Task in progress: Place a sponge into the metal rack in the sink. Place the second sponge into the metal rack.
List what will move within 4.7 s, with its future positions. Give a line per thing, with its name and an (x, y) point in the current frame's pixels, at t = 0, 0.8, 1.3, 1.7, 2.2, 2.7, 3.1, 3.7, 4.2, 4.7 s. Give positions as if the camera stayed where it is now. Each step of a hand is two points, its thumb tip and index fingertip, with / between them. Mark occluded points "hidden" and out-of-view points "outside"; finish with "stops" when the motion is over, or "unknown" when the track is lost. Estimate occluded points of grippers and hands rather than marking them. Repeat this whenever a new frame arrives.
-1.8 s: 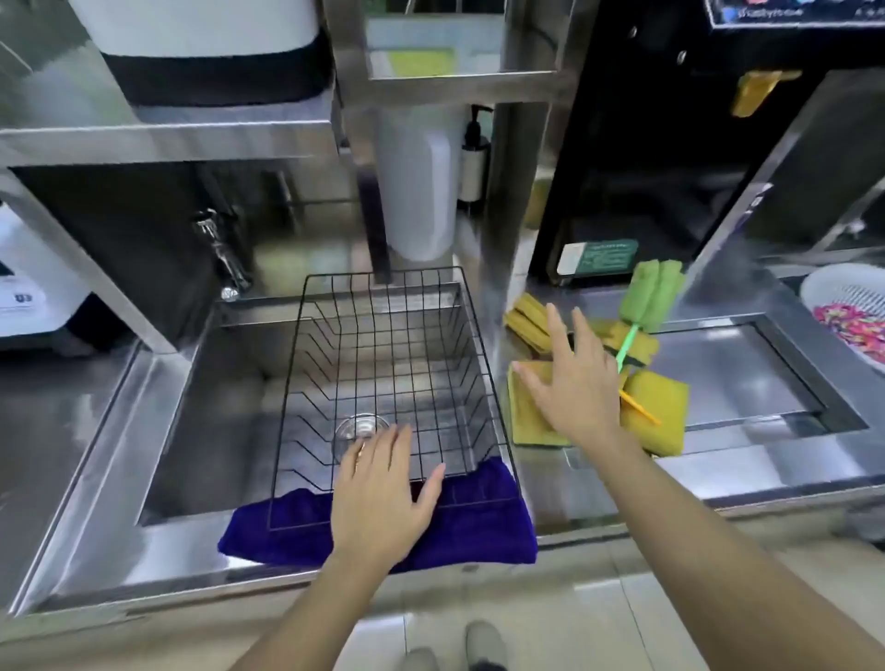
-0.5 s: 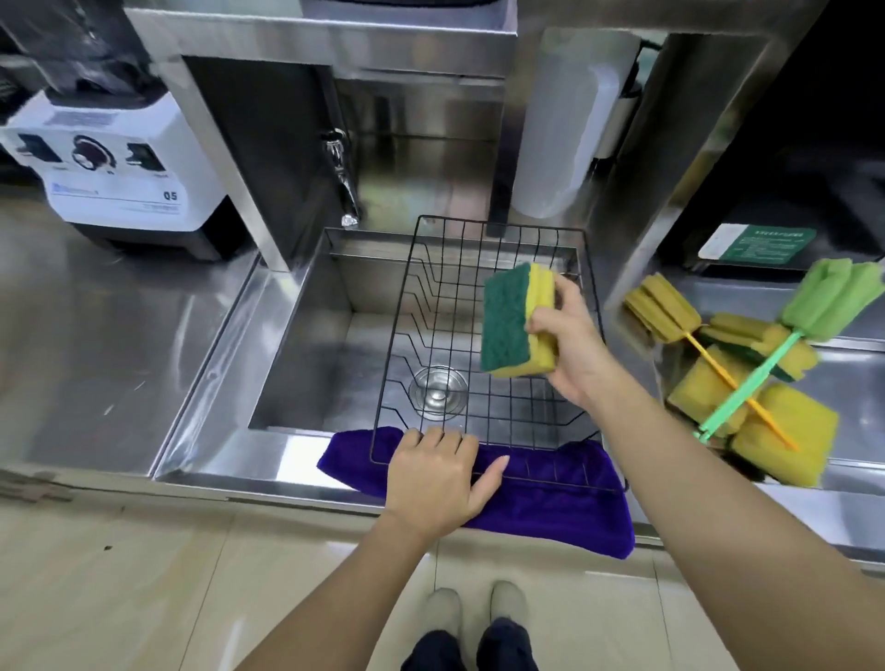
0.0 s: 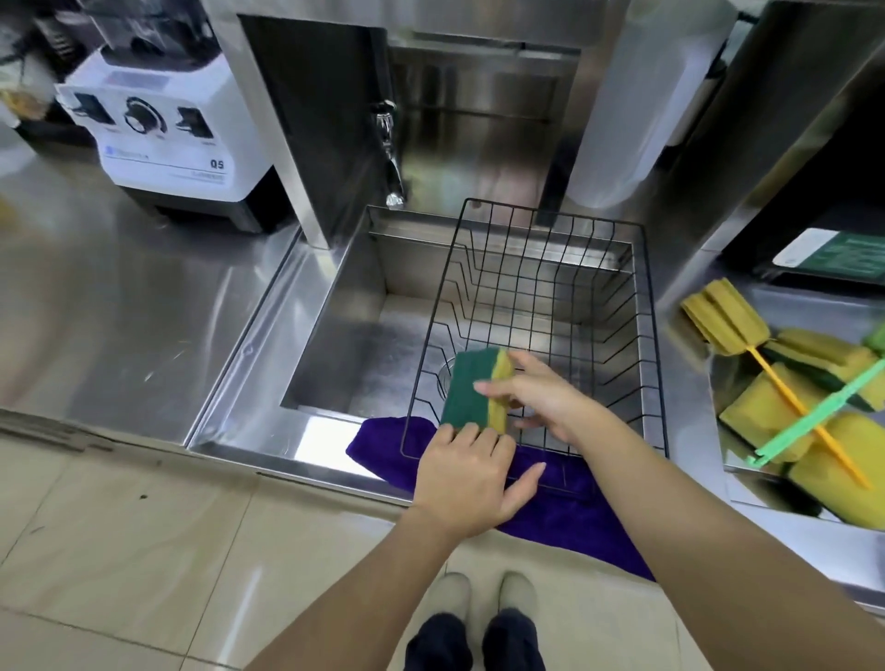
green and yellow sponge: (477, 390) (476, 389) (476, 386) (497, 415) stops
dark green and yellow sponge: (846, 470) (846, 470) (846, 470) (846, 470) (846, 470) (846, 470) (848, 459) outside (839, 295) (548, 324)
left hand: (532, 450)/(493, 451) (532, 447)/(492, 448) (530, 447)/(491, 450) (531, 446)/(492, 453) (531, 444)/(491, 452) (669, 504)/(615, 483) (661, 501)/(612, 487) (661, 499)/(617, 489) (629, 501)/(599, 473) (537, 464)/(500, 453)
right hand: (474, 384)/(482, 361) (473, 407)/(499, 351) (483, 406)/(490, 364) (503, 400)/(498, 385) (507, 395)/(505, 364) (737, 353)/(740, 336) (845, 444)/outside outside (796, 301)/(872, 299) (544, 349)/(570, 304)

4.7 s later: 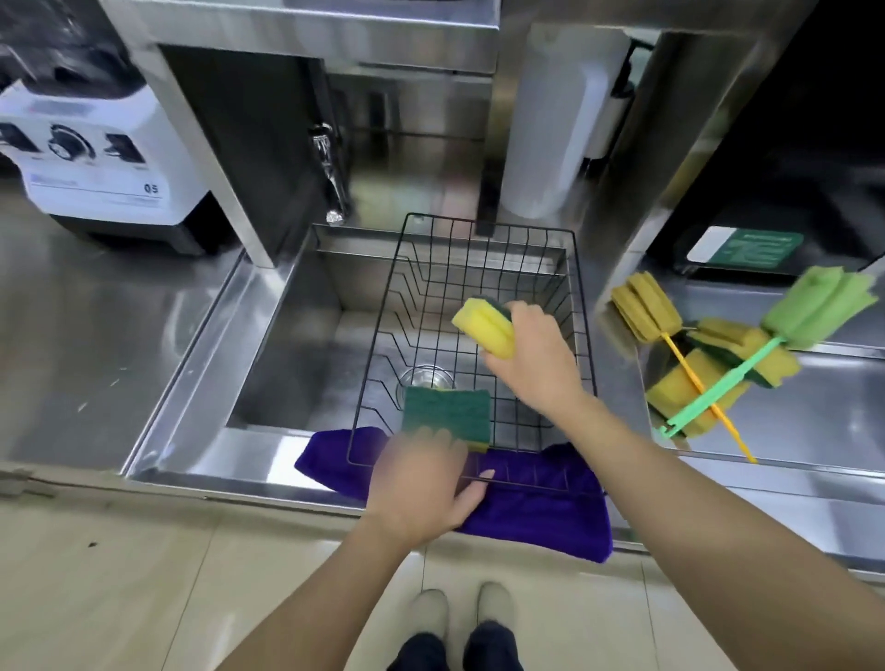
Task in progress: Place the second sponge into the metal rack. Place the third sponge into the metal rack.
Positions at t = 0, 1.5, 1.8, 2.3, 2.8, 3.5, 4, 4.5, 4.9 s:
dark green and yellow sponge: (487, 327) (438, 361) stops
green and yellow sponge: (744, 351) (744, 351) (744, 351) (744, 351) (744, 351) (785, 354) (759, 397) (709, 336) (562, 305)
left hand: (482, 461)/(448, 454) (477, 458)/(445, 463) (477, 457)/(445, 463) (502, 474)/(468, 453) (607, 491)/(565, 473) (605, 489)/(565, 475) (602, 489)/(566, 474) (597, 496)/(552, 474) (487, 432)/(447, 446)
right hand: (484, 350)/(506, 307) (444, 378)/(444, 331) (444, 379)/(449, 329) (505, 358)/(510, 329) (750, 358)/(758, 345) (765, 365)/(819, 356) (750, 338)/(788, 346) (725, 305)/(743, 303) (574, 315)/(596, 307)

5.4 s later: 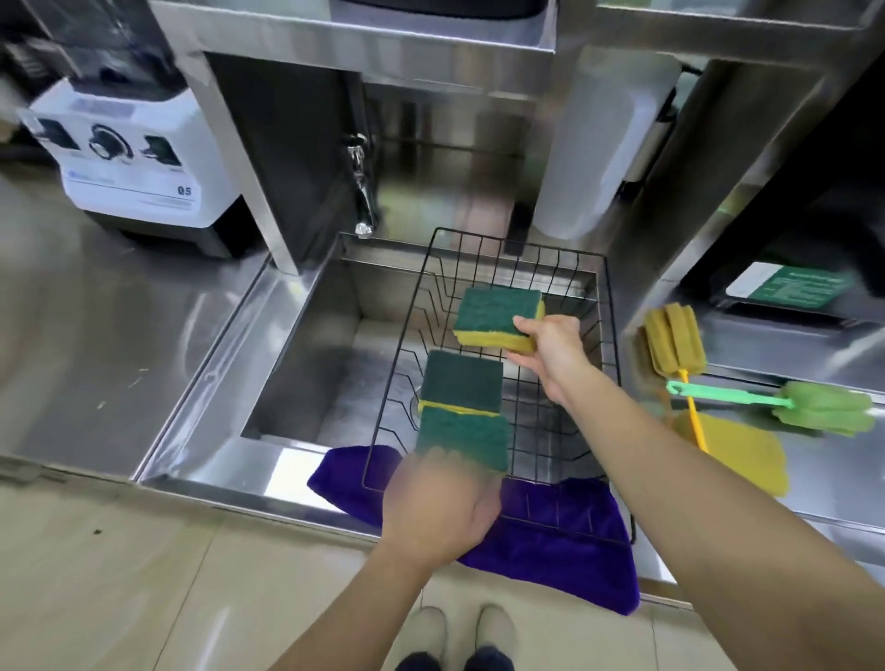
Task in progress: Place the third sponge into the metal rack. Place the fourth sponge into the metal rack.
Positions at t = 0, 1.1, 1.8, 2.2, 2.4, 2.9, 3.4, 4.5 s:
green and yellow sponge: (498, 318) (469, 334) stops
green and yellow sponge: (736, 451) (736, 451) (736, 451) (731, 462) (743, 474) (779, 381) (610, 337) (491, 283)
left hand: (491, 465)/(458, 480) (484, 463)/(456, 481) (619, 518)/(570, 506) (621, 518)/(570, 503) (620, 517)/(570, 504) (615, 512)/(563, 505) (488, 457)/(457, 476) (486, 461)/(461, 480)
right hand: (512, 319)/(533, 320) (498, 337)/(517, 336) (739, 424)/(728, 404) (706, 465)/(766, 421) (708, 476)/(777, 458) (753, 402)/(799, 379) (607, 354)/(632, 312) (490, 286)/(505, 276)

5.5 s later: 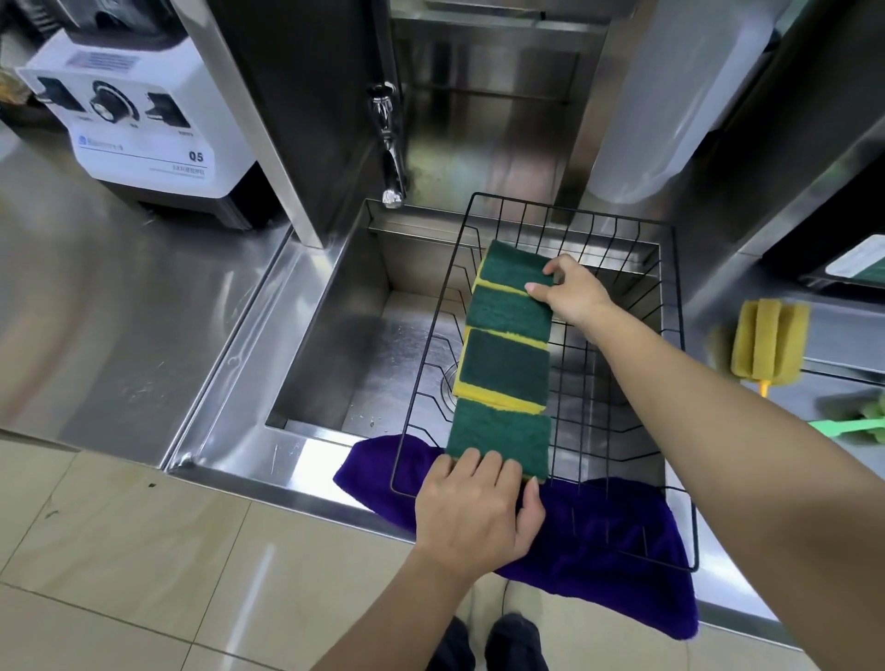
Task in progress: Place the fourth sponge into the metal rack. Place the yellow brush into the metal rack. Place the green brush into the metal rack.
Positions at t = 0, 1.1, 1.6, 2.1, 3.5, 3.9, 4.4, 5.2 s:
yellow sponge brush with orange handle: (765, 387) (765, 387) (768, 406) (833, 387) (570, 371) (571, 372) (579, 375) (579, 375)
green sponge brush: (868, 425) (868, 425) (868, 425) (868, 425) (868, 425) (868, 425) (868, 425) outside
left hand: (523, 467)/(497, 483) (624, 506)/(568, 500) (615, 504)/(566, 500) (613, 503)/(567, 501) (575, 489)/(537, 494) (577, 490)/(536, 493) (678, 554)/(607, 515) (680, 554)/(615, 523)
right hand: (527, 282)/(542, 272) (759, 413)/(758, 419) (753, 423)/(756, 443) (833, 402)/(821, 410) (574, 386)/(564, 395) (570, 380)/(575, 395) (782, 384)/(789, 375) (856, 450)/(865, 447)

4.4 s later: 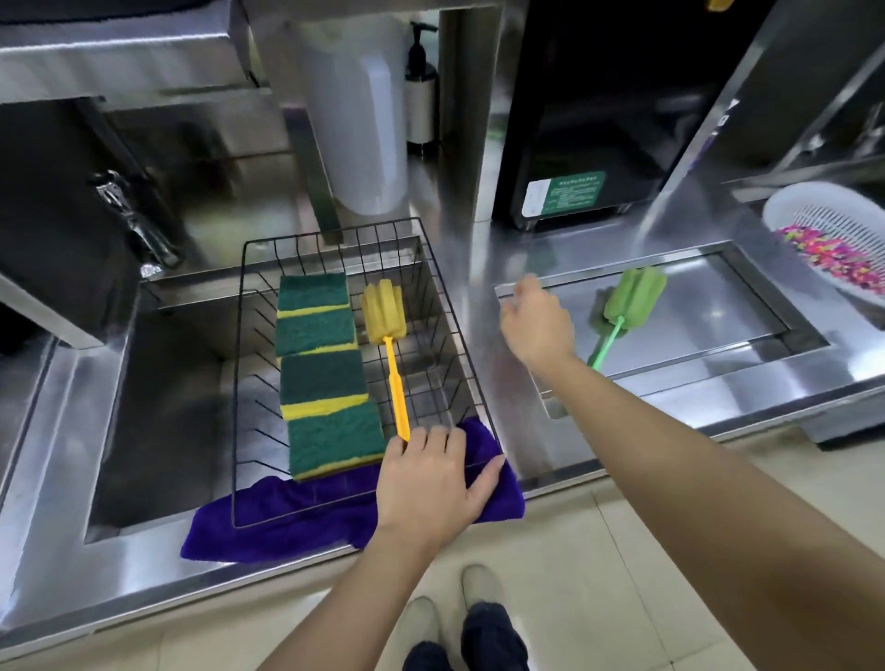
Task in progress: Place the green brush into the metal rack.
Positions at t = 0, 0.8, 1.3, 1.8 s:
green sponge brush: (614, 332) (608, 295) (419, 294) (395, 344)
left hand: (492, 452)/(445, 454) (495, 451)/(451, 457) (454, 453)/(410, 466) (456, 458)/(413, 466)
right hand: (513, 300)/(520, 293) (580, 325)/(588, 321) (424, 320)/(434, 316) (422, 376)/(418, 376)

